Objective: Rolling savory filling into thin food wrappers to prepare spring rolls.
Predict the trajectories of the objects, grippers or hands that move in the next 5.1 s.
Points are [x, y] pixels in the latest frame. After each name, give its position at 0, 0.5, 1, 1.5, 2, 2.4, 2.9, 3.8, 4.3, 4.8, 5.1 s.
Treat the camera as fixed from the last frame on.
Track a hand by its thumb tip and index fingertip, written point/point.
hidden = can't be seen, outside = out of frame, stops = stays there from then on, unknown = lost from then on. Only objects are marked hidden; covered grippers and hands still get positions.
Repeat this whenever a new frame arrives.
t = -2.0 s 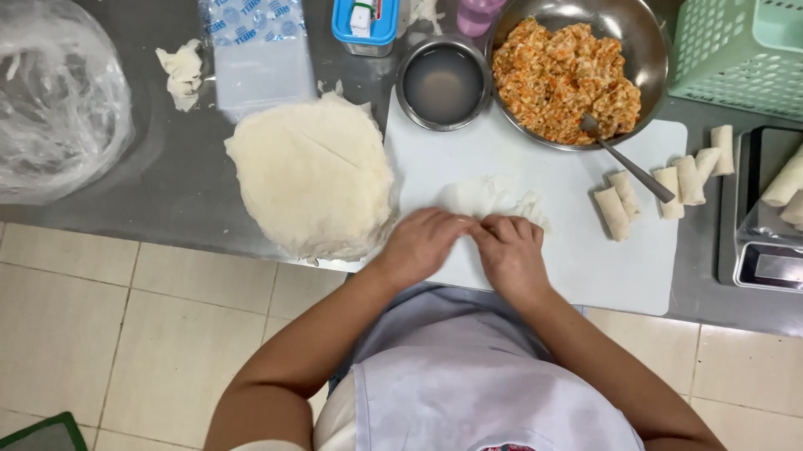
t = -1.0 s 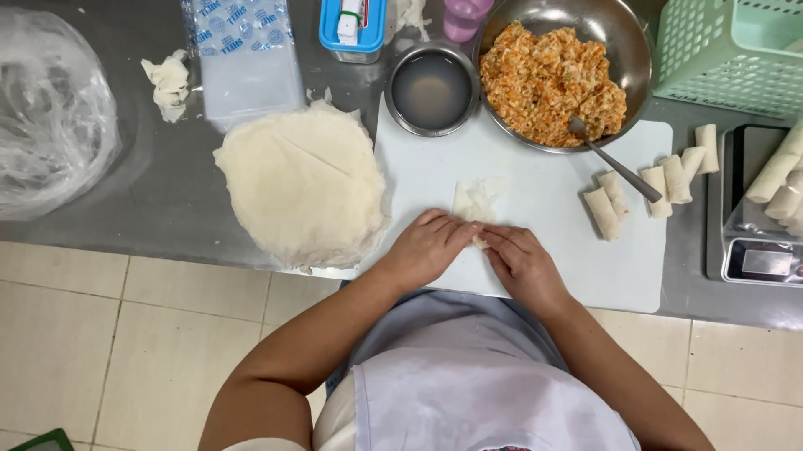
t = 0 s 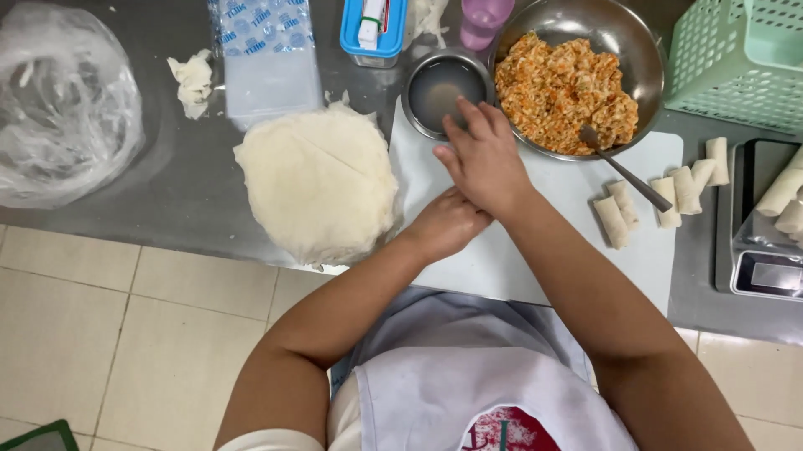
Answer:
spring roll in thin white wrapper: [482, 231] [467, 246] [464, 247] [463, 248] [461, 247] [465, 249] [465, 248] [466, 248] [466, 252] [469, 239] [469, 240]
left hand: [492, 214]/[492, 214] [463, 267]/[469, 255] [453, 264]/[469, 253] [452, 259]/[464, 250] [455, 265]/[464, 257] [456, 265]/[463, 257] [454, 264]/[464, 254] [453, 264]/[464, 254] [454, 259]/[454, 239] [463, 228]/[467, 213] [458, 243]/[458, 232]
right hand: [436, 146]/[446, 120] [485, 256]/[475, 224] [499, 244]/[493, 208] [453, 141]/[451, 125] [472, 255]/[453, 223] [470, 223]/[453, 197] [502, 259]/[487, 231] [495, 259]/[485, 227] [486, 199]/[486, 187] [484, 227]/[480, 225] [476, 253]/[481, 242]

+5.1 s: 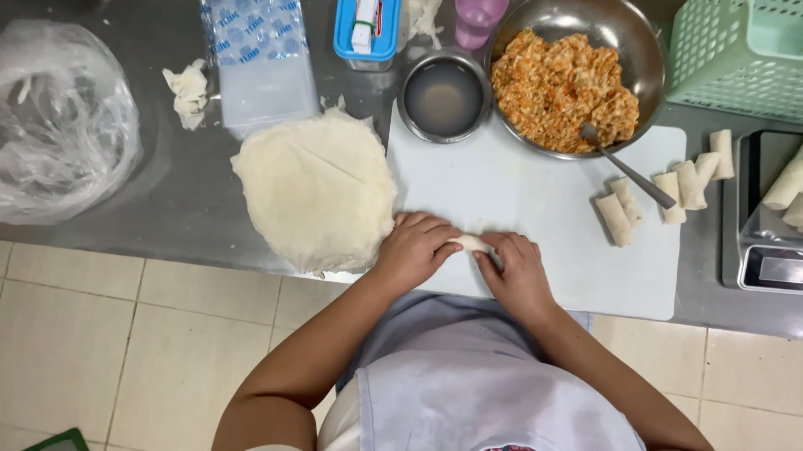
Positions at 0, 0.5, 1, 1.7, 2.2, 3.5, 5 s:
spring roll in thin white wrapper: [469, 243] [475, 227] [483, 213] [571, 207] [645, 201] stops
thin round translucent wrapper: [315, 189] [315, 189] [315, 189] [315, 189] [318, 190] [320, 193] [524, 201]
left hand: [459, 246]/[459, 235] [468, 232]/[469, 228] [472, 215]/[479, 205] [467, 315]/[467, 301] [356, 216]/[352, 208] [300, 156]/[298, 157] [473, 219]/[492, 215]
right hand: [478, 255]/[483, 244] [481, 242]/[482, 223] [483, 222]/[483, 200] [683, 193]/[682, 180] [440, 282]/[439, 246] [387, 271]/[365, 232] [565, 242]/[554, 239]

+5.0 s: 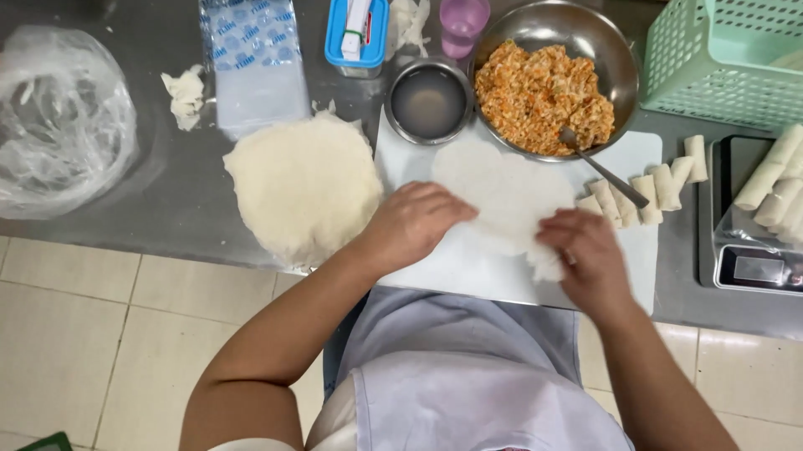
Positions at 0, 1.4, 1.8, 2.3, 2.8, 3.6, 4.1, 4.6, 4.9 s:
thin round translucent wrapper: [504, 200] [471, 234] stops
metal fork: [605, 173] [567, 136] [510, 247] [510, 261] [561, 146] [578, 101] [508, 259] [504, 263] [514, 262]
portion of orange filling: hidden hidden [459, 246] [449, 263] [453, 262] [453, 262] [453, 262] [462, 269] [461, 265]
left hand: [455, 217]/[473, 213] [466, 306]/[482, 286] [465, 292]/[468, 223] [456, 275]/[470, 234] [448, 290]/[455, 235] [494, 173]/[495, 173] [465, 259]/[455, 215] [460, 279]/[467, 239] [446, 287]/[445, 245]
right hand: [545, 240]/[533, 237] [583, 132]/[595, 133] [534, 247]/[535, 249] [540, 264]/[552, 273] [583, 145]/[594, 161] [584, 106]/[621, 121] [526, 264]/[537, 269] [525, 266]/[538, 271] [533, 271]/[543, 278]

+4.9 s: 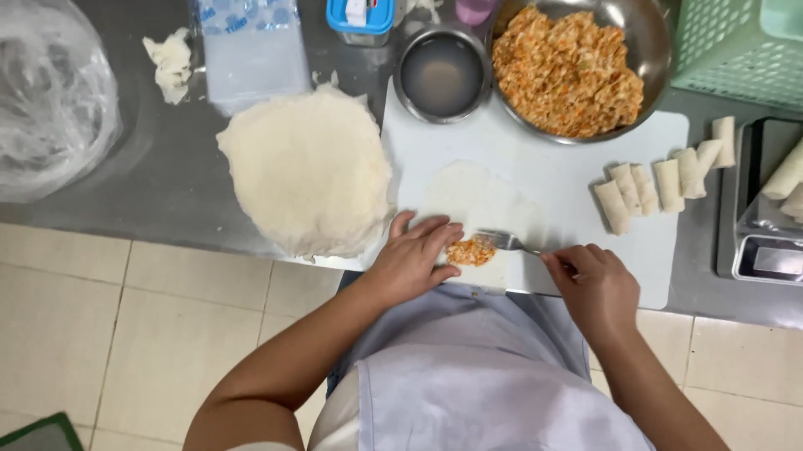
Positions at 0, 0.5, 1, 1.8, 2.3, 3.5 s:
metal fork: [529, 249] [576, 113] [596, 108] [582, 106] [590, 131] [590, 131]
right hand: [547, 257]/[557, 265] [607, 166]/[581, 125] [636, 161]/[625, 118] [599, 139]/[595, 133] [483, 318]/[469, 309] [508, 318]/[491, 311]

